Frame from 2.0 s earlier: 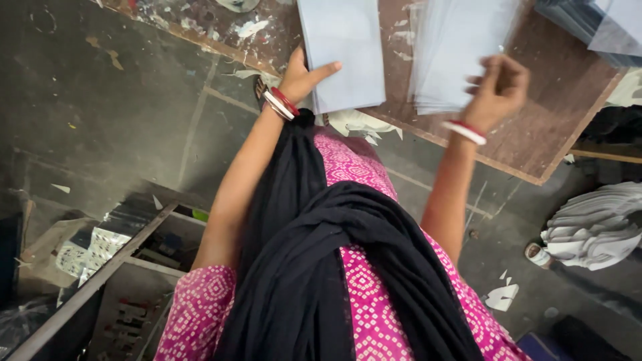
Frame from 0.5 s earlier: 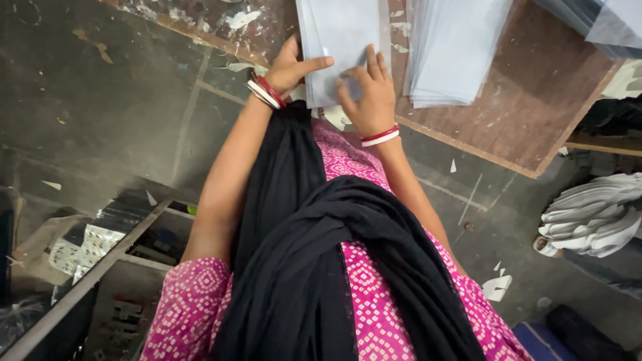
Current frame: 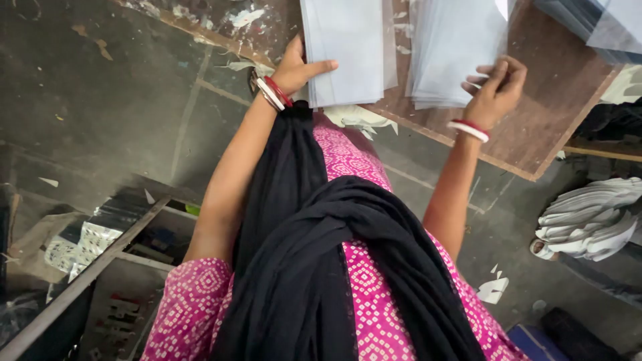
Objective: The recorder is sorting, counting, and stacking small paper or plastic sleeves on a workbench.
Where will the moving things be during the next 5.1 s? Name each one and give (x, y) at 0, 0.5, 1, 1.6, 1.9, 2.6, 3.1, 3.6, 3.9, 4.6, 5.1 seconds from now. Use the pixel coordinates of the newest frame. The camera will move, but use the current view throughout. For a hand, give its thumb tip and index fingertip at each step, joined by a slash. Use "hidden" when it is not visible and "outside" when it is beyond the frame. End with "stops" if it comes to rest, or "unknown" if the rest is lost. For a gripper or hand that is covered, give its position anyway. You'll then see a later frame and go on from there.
left hand: (334, 65)/(326, 30) (339, 64)/(328, 33) (338, 61)/(328, 35) (345, 55)/(329, 32) (347, 54)/(328, 30) (338, 64)/(327, 34) (338, 59)/(325, 33) (343, 54)/(325, 31) (337, 60)/(326, 32) (339, 62)/(325, 32) (345, 58)/(326, 28)
right hand: (493, 63)/(495, 57) (392, 46)/(396, 35) (458, 78)/(469, 55) (383, 79)/(389, 46) (385, 82)/(386, 43) (396, 68)/(402, 48) (502, 68)/(508, 52) (383, 68)/(386, 46) (499, 66)/(508, 44) (480, 61)/(492, 52) (384, 73)/(388, 51)

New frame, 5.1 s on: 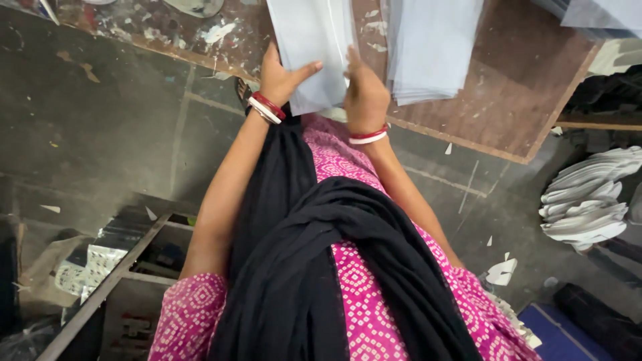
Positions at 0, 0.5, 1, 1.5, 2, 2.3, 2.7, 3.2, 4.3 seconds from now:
left hand: (319, 64)/(297, 36) (321, 62)/(297, 36) (325, 55)/(294, 33) (311, 63)/(300, 37) (313, 62)/(299, 39) (320, 61)/(302, 38) (322, 57)/(301, 38) (316, 55)/(300, 34) (307, 53)/(291, 35)
right hand: (359, 74)/(359, 52) (378, 66)/(386, 49) (366, 59)/(372, 49) (379, 69)/(390, 49) (433, 59)/(439, 39) (371, 76)/(379, 60) (384, 69)/(387, 67) (367, 71)/(378, 53) (419, 50)/(424, 48)

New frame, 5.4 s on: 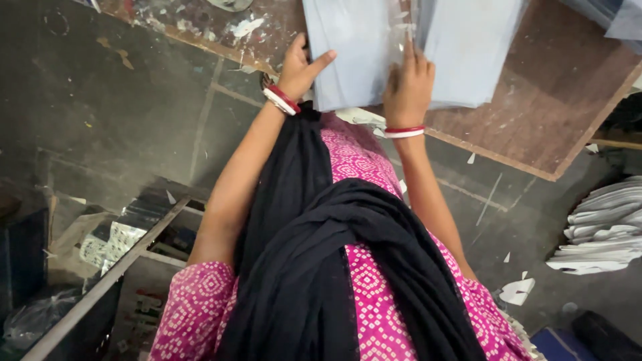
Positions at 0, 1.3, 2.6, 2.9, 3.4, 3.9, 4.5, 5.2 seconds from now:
right hand: (395, 66)/(408, 42) (460, 48)/(474, 41) (486, 48)/(494, 35) (386, 60)/(398, 44) (504, 52)/(519, 29) (421, 58)/(421, 42) (388, 48)/(400, 43) (368, 70)/(391, 43)

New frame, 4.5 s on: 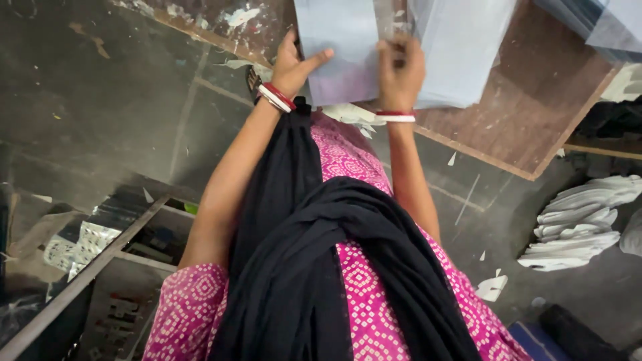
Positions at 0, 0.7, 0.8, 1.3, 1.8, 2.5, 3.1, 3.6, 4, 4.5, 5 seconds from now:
left hand: (330, 54)/(317, 30) (331, 49)/(319, 32) (331, 48)/(318, 33) (320, 37)/(317, 33) (333, 46)/(324, 30) (334, 50)/(325, 30) (335, 50)/(324, 32) (335, 49)/(322, 30) (331, 45)/(324, 30) (335, 46)/(324, 31) (330, 38)/(321, 32)
right hand: (386, 47)/(398, 43) (366, 68)/(390, 42) (365, 71)/(390, 43) (454, 62)/(473, 38) (378, 52)/(397, 33) (406, 57)/(427, 39) (447, 54)/(459, 35) (449, 39)/(450, 34) (438, 44)/(450, 31) (375, 64)/(397, 43) (385, 77)/(386, 49)

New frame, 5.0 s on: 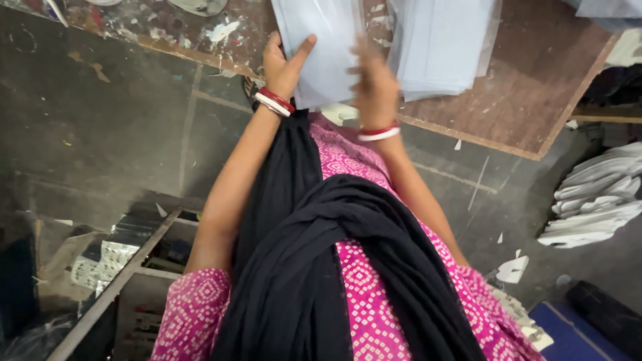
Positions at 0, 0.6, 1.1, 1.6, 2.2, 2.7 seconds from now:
right hand: (370, 72)/(367, 43) (357, 60)/(376, 35) (456, 43)/(475, 24) (401, 56)/(409, 34) (351, 56)/(372, 33) (441, 50)/(453, 18)

